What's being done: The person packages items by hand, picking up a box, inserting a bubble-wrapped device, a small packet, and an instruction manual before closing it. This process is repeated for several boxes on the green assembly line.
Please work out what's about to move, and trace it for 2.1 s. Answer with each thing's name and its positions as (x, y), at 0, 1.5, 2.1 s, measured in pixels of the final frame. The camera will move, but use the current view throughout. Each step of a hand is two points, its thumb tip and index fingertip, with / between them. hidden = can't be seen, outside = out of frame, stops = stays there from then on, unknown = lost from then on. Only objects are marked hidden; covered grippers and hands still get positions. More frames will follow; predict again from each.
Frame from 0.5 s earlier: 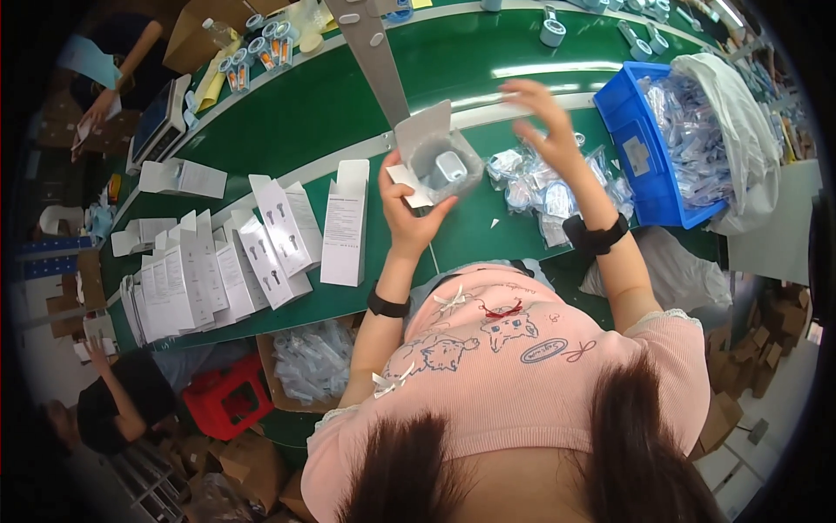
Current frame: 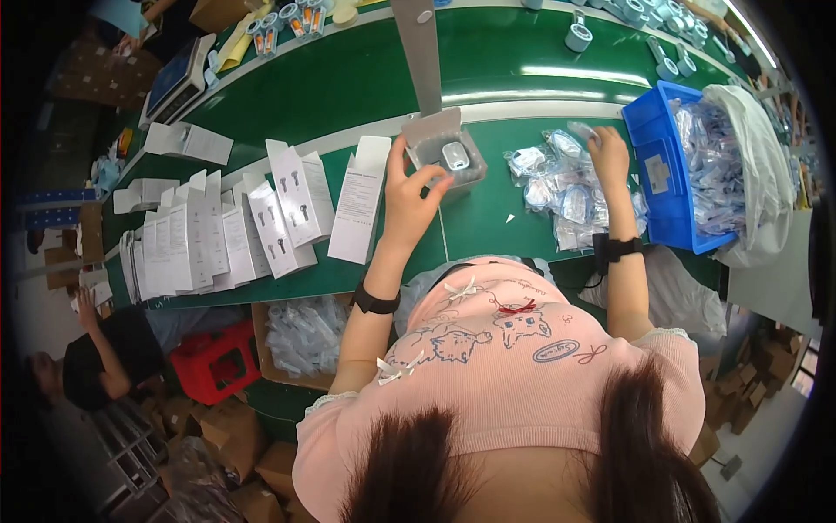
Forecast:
open white cardboard box with wrapped device: (444, 157) (320, 86) (315, 71)
left hand: (449, 182)/(438, 168) (287, 79)/(280, 88) (327, 125)/(300, 117)
right hand: (590, 137)/(595, 132) (528, 155)/(525, 136) (491, 179)/(482, 168)

